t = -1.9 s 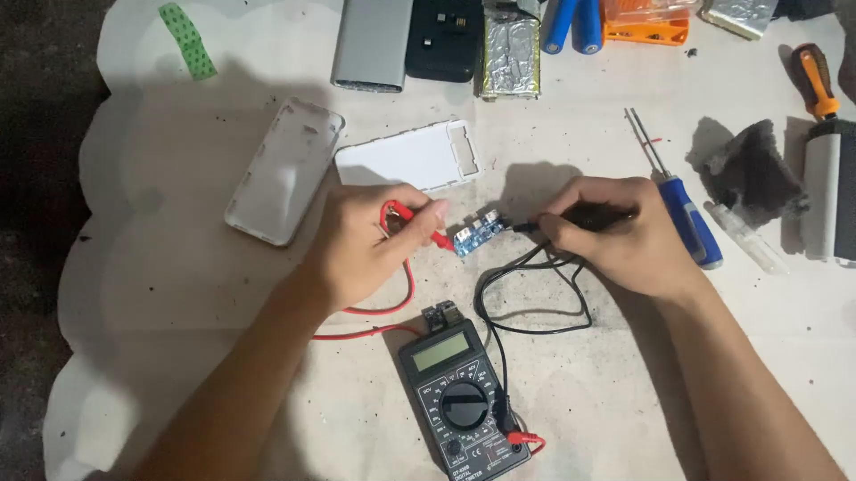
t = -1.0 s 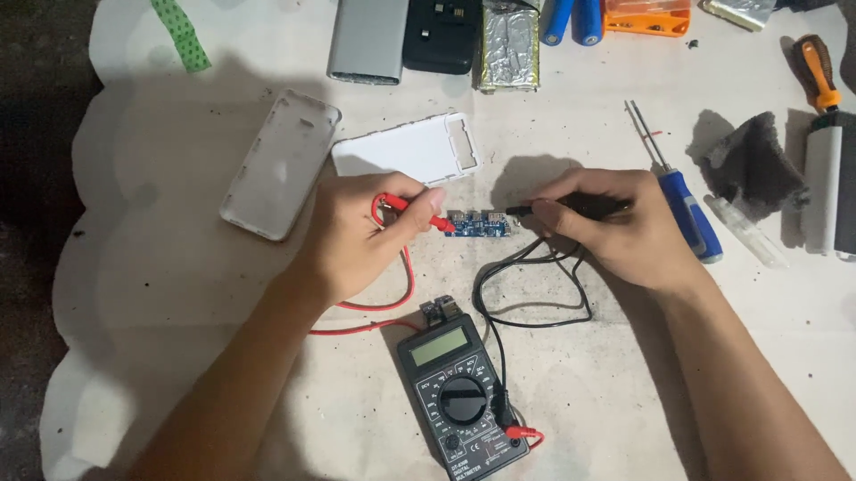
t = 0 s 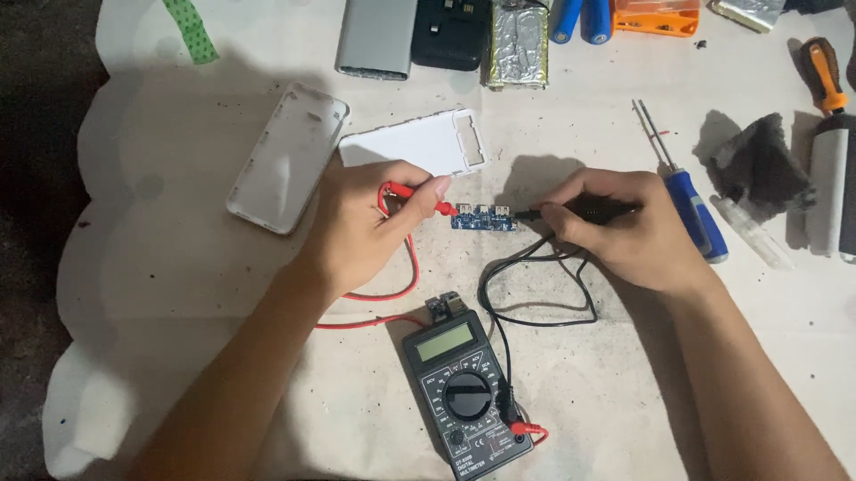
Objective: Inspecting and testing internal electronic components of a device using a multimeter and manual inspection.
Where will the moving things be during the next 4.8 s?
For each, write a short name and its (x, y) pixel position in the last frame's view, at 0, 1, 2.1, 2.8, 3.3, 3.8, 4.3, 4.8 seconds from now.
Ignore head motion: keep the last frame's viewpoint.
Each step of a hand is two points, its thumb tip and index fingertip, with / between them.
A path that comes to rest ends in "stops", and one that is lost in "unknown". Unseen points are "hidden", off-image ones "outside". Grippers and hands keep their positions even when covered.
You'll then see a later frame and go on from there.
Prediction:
red multimeter probe: (420, 198) (426, 200) (436, 206) (492, 212) (489, 221) (489, 219) (493, 218) (485, 219)
black multimeter probe: (570, 211) (574, 218) (572, 218) (580, 212) (589, 205) (588, 215) (566, 228) (592, 216)
small blue circuit board: (483, 218) (483, 218) (483, 218) (514, 214) stops
left hand: (441, 185)/(434, 199) (450, 191)/(430, 217) (457, 196)/(446, 210) (512, 205)/(494, 216) (511, 214)/(493, 223) (512, 212)/(495, 221) (514, 212)/(485, 225) (508, 213)/(493, 219)
right hand: (540, 214)/(534, 208) (549, 217)/(544, 228) (546, 224)/(557, 241) (553, 214)/(560, 230) (556, 209)/(556, 219) (560, 208)/(566, 235) (538, 230)/(553, 252) (563, 207)/(572, 241)

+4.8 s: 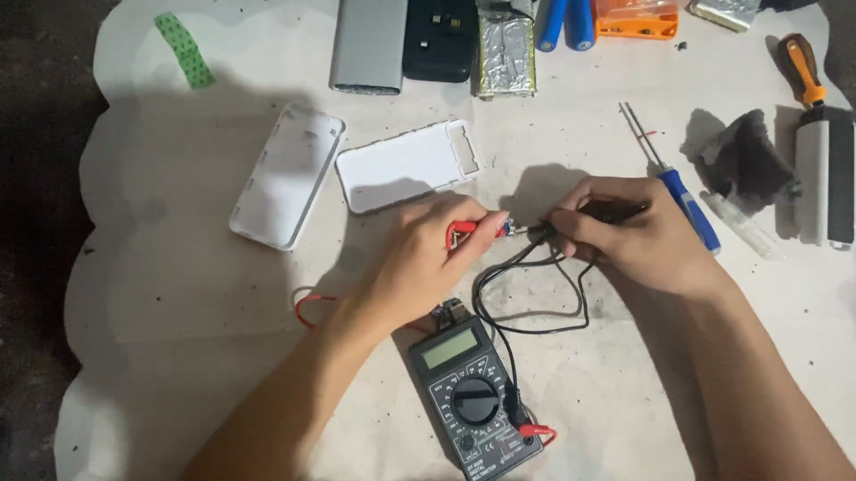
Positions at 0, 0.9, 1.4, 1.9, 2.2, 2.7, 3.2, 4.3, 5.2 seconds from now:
red multimeter probe: (476, 228) (470, 226) (469, 226) (468, 226) (470, 227) (487, 227) (467, 229) (434, 221) (428, 220)
black multimeter probe: (580, 220) (572, 220) (575, 222) (575, 221) (574, 222) (565, 239) (573, 222) (560, 235) (562, 230)
left hand: (498, 222)/(484, 229) (491, 219)/(476, 228) (489, 218)/(471, 229) (487, 218)/(472, 227) (490, 220)/(476, 223) (507, 219)/(478, 236) (488, 217)/(470, 229) (453, 208)/(424, 239) (449, 208)/(427, 237)
right hand: (552, 213)/(562, 246) (549, 215)/(552, 243) (548, 213)/(555, 244) (548, 217)/(551, 245) (547, 216)/(551, 247) (535, 244)/(542, 254) (542, 213)/(541, 234) (533, 230)/(535, 249) (535, 225)/(536, 249)

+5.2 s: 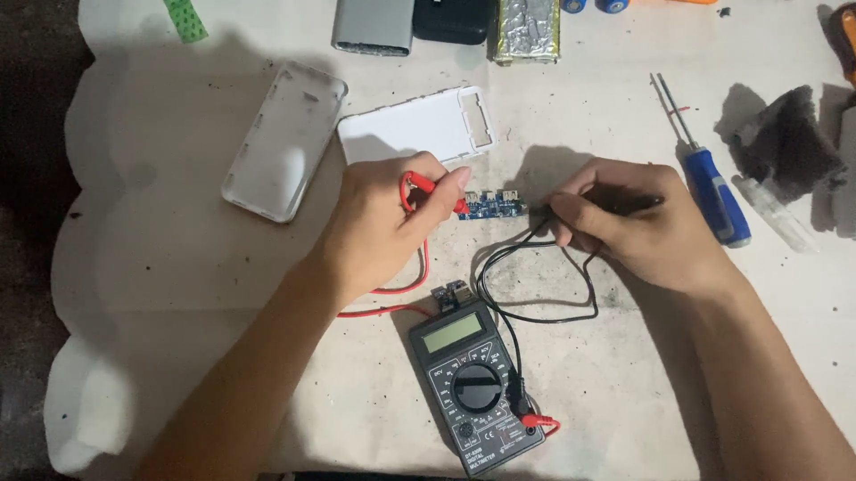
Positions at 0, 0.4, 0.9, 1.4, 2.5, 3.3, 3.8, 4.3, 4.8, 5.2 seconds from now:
right hand: (554, 200)/(553, 228) (551, 207)/(548, 229) (553, 203)/(553, 229) (554, 201)/(551, 225) (546, 216)/(538, 230) (557, 200)/(546, 204) (548, 210)/(529, 198) (561, 207)/(540, 201) (562, 198)/(551, 203) (558, 209)/(551, 213)

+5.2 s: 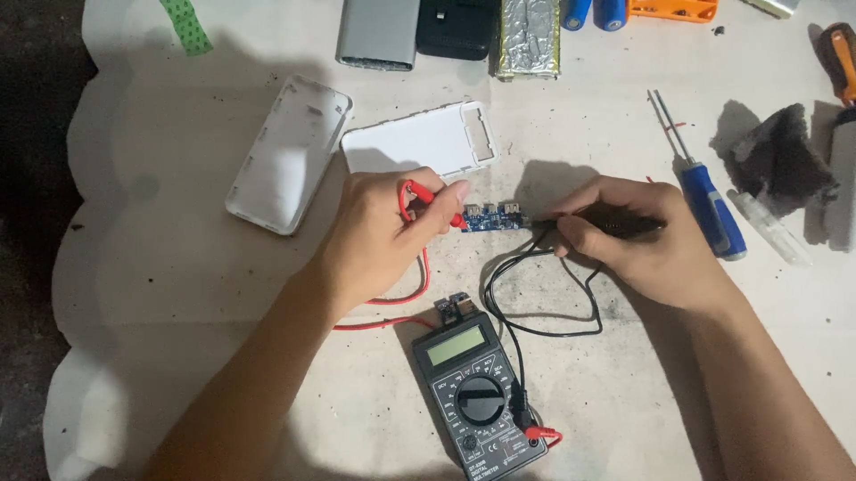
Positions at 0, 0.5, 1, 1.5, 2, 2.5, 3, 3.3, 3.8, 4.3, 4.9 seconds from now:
left hand: (463, 194)/(442, 224) (461, 192)/(442, 225) (460, 183)/(429, 227) (472, 195)/(450, 213) (464, 188)/(442, 211) (466, 190)/(449, 214) (467, 185)/(440, 223) (473, 191)/(456, 211) (464, 190)/(445, 214) (468, 190)/(449, 207) (465, 188)/(446, 207)
right hand: (559, 224)/(551, 227) (563, 215)/(558, 226) (554, 230)/(553, 243) (558, 226)/(558, 239) (559, 219)/(565, 239) (561, 220)/(564, 239) (561, 220)/(562, 237) (559, 221)/(561, 239) (560, 221)/(566, 240) (554, 217)/(549, 228) (564, 213)/(564, 226)

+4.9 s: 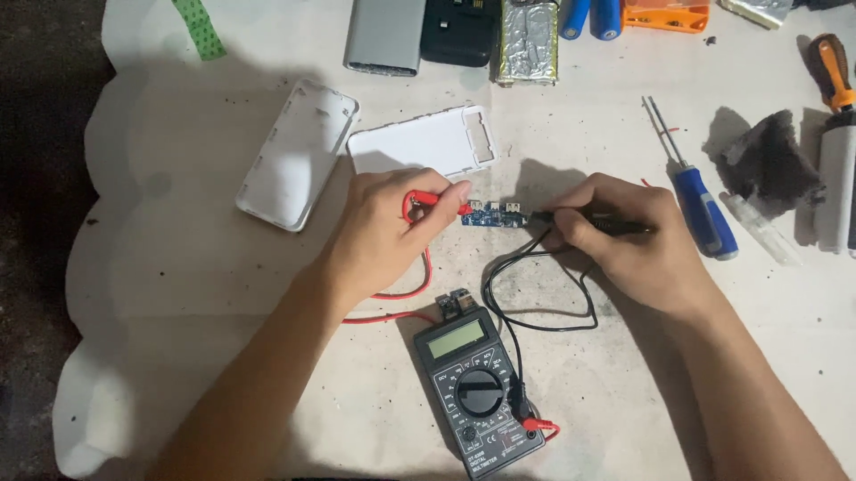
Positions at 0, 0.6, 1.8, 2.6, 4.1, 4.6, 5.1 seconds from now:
black multimeter probe: (584, 222) (606, 207) (587, 226) (587, 229) (578, 224) stops
right hand: (558, 215)/(558, 228) (577, 194)/(570, 213) (553, 227)/(541, 231) (551, 232)/(543, 237) (544, 228)/(530, 216) (546, 232)/(529, 215) (549, 223)/(536, 217)

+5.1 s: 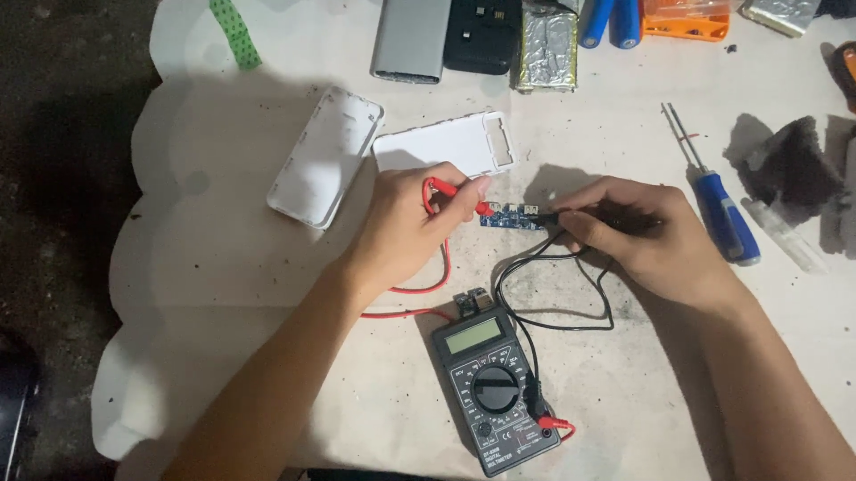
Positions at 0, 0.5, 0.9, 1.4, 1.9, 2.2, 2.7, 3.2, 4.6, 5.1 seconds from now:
red multimeter probe: (461, 196) (462, 196) (463, 195) (462, 197) (454, 183) (458, 185) (480, 143) (432, 66) (482, 3) outside
black multimeter probe: (591, 219) (592, 218) (591, 218) (591, 219) (644, 187) (643, 192) (598, 132) (574, 83) (566, 40) hidden
left hand: (485, 188)/(463, 212) (485, 187)/(468, 213) (485, 187)/(465, 213) (487, 188)/(467, 213) (464, 161)/(476, 193) (444, 156)/(481, 181) (481, 122)/(486, 157) (429, 34)/(441, 66) outside/(496, 4) outside
right hand: (567, 221)/(554, 215) (569, 221)/(555, 214) (567, 219)/(553, 216) (566, 216)/(554, 214) (615, 191)/(604, 177) (660, 156)/(605, 181) (589, 100)/(557, 138) (568, 49)/(567, 83) outside/(561, 38) outside

